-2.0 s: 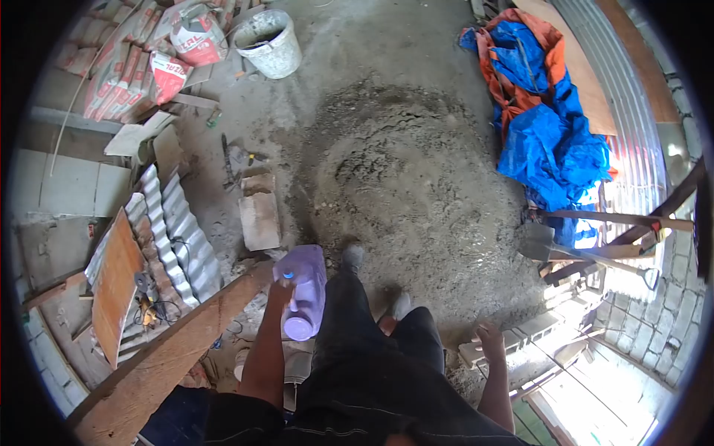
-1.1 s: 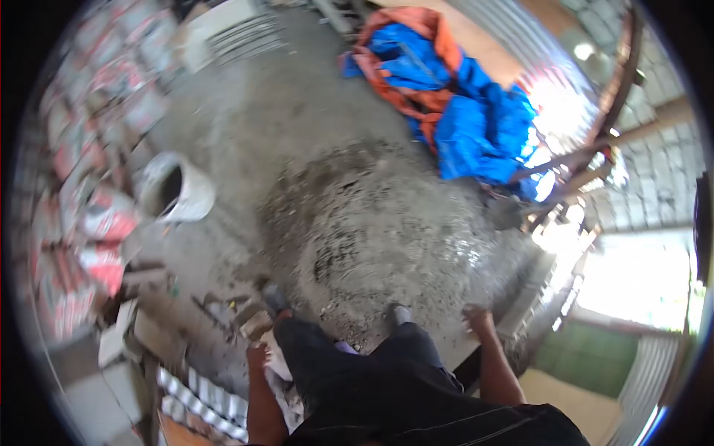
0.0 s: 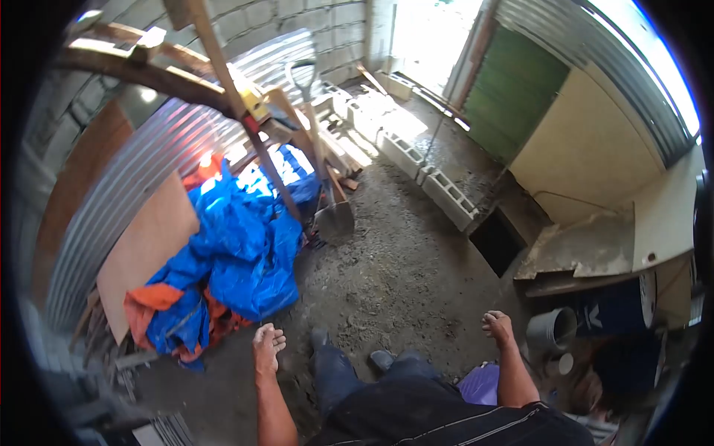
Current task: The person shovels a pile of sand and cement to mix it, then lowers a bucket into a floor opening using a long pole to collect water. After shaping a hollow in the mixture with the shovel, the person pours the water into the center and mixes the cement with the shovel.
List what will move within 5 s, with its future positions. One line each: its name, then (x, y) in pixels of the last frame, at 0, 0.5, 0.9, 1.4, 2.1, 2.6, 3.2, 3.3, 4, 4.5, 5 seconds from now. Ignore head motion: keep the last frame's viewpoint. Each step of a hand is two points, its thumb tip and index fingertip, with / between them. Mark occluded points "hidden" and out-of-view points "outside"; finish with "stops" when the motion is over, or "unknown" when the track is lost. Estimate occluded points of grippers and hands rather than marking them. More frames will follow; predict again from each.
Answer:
shovel with wooden shaft and grey D-handle: (319, 156) (319, 156) (319, 156) (306, 145) (355, 174) (387, 248) (347, 388) (346, 391) (321, 380) (248, 412) (216, 430)
left hand: (273, 330)/(274, 326) (293, 89)/(297, 88) (300, 37)/(287, 27) (308, 64)/(299, 69) (391, 119)/(401, 121) (390, 304)/(414, 289) outside outside outside (266, 434)/(266, 437) outside
right hand: (486, 317)/(486, 315) (426, 389)/(424, 390) (415, 409)/(413, 409) (315, 415)/(313, 416) (275, 424)/(278, 426) (238, 443)/(241, 443) outside outside outside outside outside

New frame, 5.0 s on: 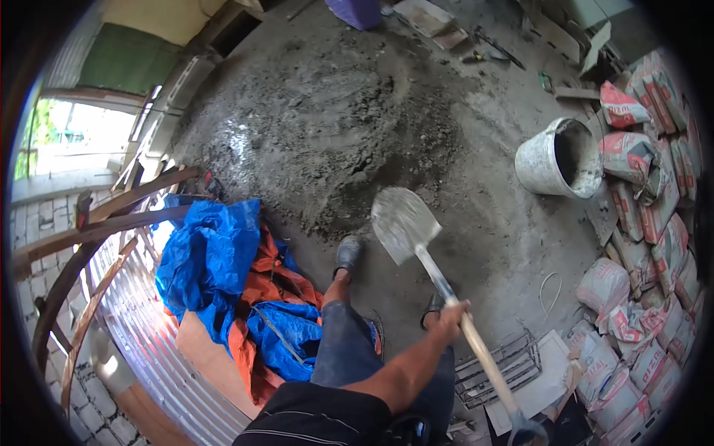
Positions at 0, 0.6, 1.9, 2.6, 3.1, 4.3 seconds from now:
shovel with wooden shaft and grey D-handle: (457, 312) (412, 254) (403, 303) (342, 247) hidden (395, 311)
left hand: (468, 299)/(465, 305) (410, 232)/(408, 234) (418, 304)/(416, 304) (360, 222)/(360, 222) unknown
right hand: (526, 419)/(534, 418) (495, 370)/(493, 374) (469, 414)/(470, 416) (439, 393)/(449, 386) unknown

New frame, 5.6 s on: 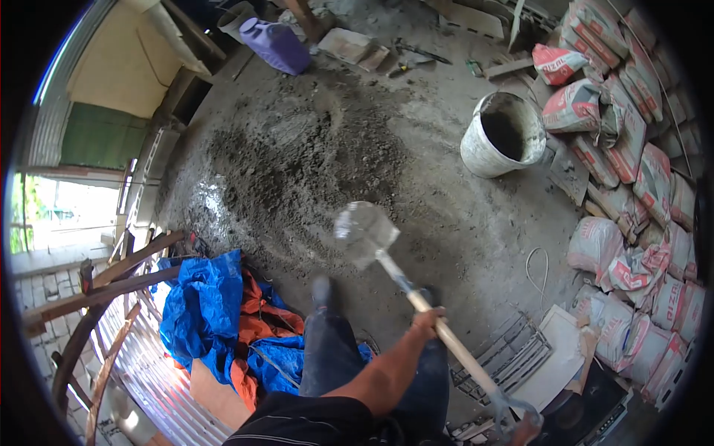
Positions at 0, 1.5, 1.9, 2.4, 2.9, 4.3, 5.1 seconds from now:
shovel with wooden shaft and grey D-handle: (430, 314) (423, 260) (449, 264) (337, 180) (357, 208) (272, 171) (494, 217)
left hand: (444, 309)/(440, 313) (438, 254)/(436, 258) (460, 259)/(459, 262) (339, 166)/(340, 170) (371, 199)/(373, 206) (284, 166)/(287, 173) (505, 209)/(505, 214)
right hand: (527, 412)/(532, 410) (519, 392)/(523, 391) (532, 380)/(535, 381) (447, 246)/(466, 244) (511, 320)/(521, 317) (382, 224)/(385, 219) (598, 313)/(602, 320)

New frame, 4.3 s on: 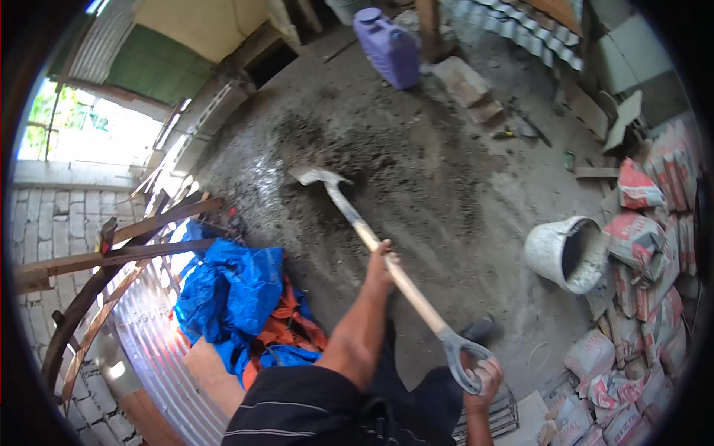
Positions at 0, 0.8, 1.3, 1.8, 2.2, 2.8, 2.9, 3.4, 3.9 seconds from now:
shovel with wooden shaft and grey D-handle: (386, 259) (533, 332) (485, 226) (456, 216) (533, 282) (479, 195) (453, 182) (454, 212) (537, 331)
left hand: (391, 241)/(391, 249) (544, 330)/(542, 334) (478, 211)/(477, 214) (451, 202)/(448, 207) (548, 280)/(544, 283) (472, 181)/(471, 184) (445, 170)/(444, 173) (447, 195)/(446, 202) (554, 332)/(550, 334)
right hand: (478, 371)/(483, 372) (564, 434)/(564, 438) (572, 313)/(584, 315) (559, 322)/(564, 322) (566, 406)/(562, 412) (576, 270)/(581, 273) (562, 251)/(568, 252) (576, 303)/(582, 306) (564, 441)/(566, 445)

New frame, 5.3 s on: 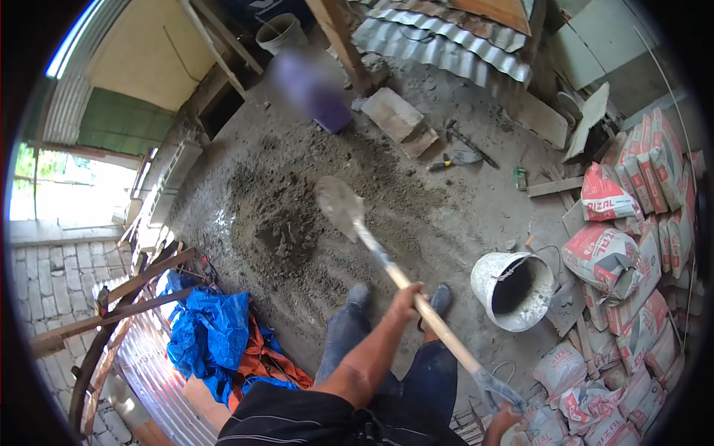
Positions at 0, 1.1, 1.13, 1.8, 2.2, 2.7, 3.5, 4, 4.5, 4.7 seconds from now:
shovel with wooden shaft and grey D-handle: (411, 292) (317, 181) (314, 183) (426, 184) (386, 181) (334, 211) (408, 229) (341, 236) (392, 159) (367, 162)
left hand: (422, 284)/(421, 288) (320, 179)/(319, 183) (317, 180)/(315, 185) (430, 169)/(429, 174) (395, 172)/(395, 176) (338, 200)/(336, 206) (413, 214)/(414, 220) (349, 223)/(350, 227) (406, 153)/(406, 157) (381, 154)/(382, 158)
right hand: (509, 401)/(515, 403) (425, 193)/(431, 194) (424, 197)/(431, 198) (520, 317)/(528, 317) (493, 257)/(507, 253) (446, 275)/(455, 275) (507, 330)/(525, 331) (481, 298)/(490, 301) (480, 270)/(491, 273) (416, 253)/(423, 248)

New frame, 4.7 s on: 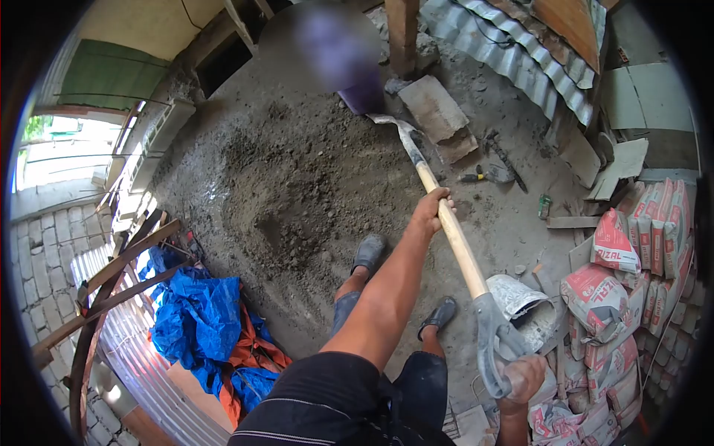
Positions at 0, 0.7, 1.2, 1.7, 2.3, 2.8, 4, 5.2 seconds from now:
shovel with wooden shaft and grey D-handle: (446, 215) (442, 282) (427, 228) (348, 202) (469, 289) (385, 234) (475, 287) (381, 361)
left hand: (447, 189)/(447, 193) (450, 267)/(450, 270) (433, 216)/(431, 219) (345, 181)/(345, 186) (480, 283)/(477, 288) (391, 221)/(391, 225) (483, 277)/(479, 282) (381, 257)/(387, 261)
right hand: (500, 366)/(513, 370) (547, 386)/(555, 386) (509, 333)/(513, 337) (485, 281)/(500, 275) (543, 399)/(546, 398) (498, 318)/(506, 317) (515, 402)/(516, 404) unknown

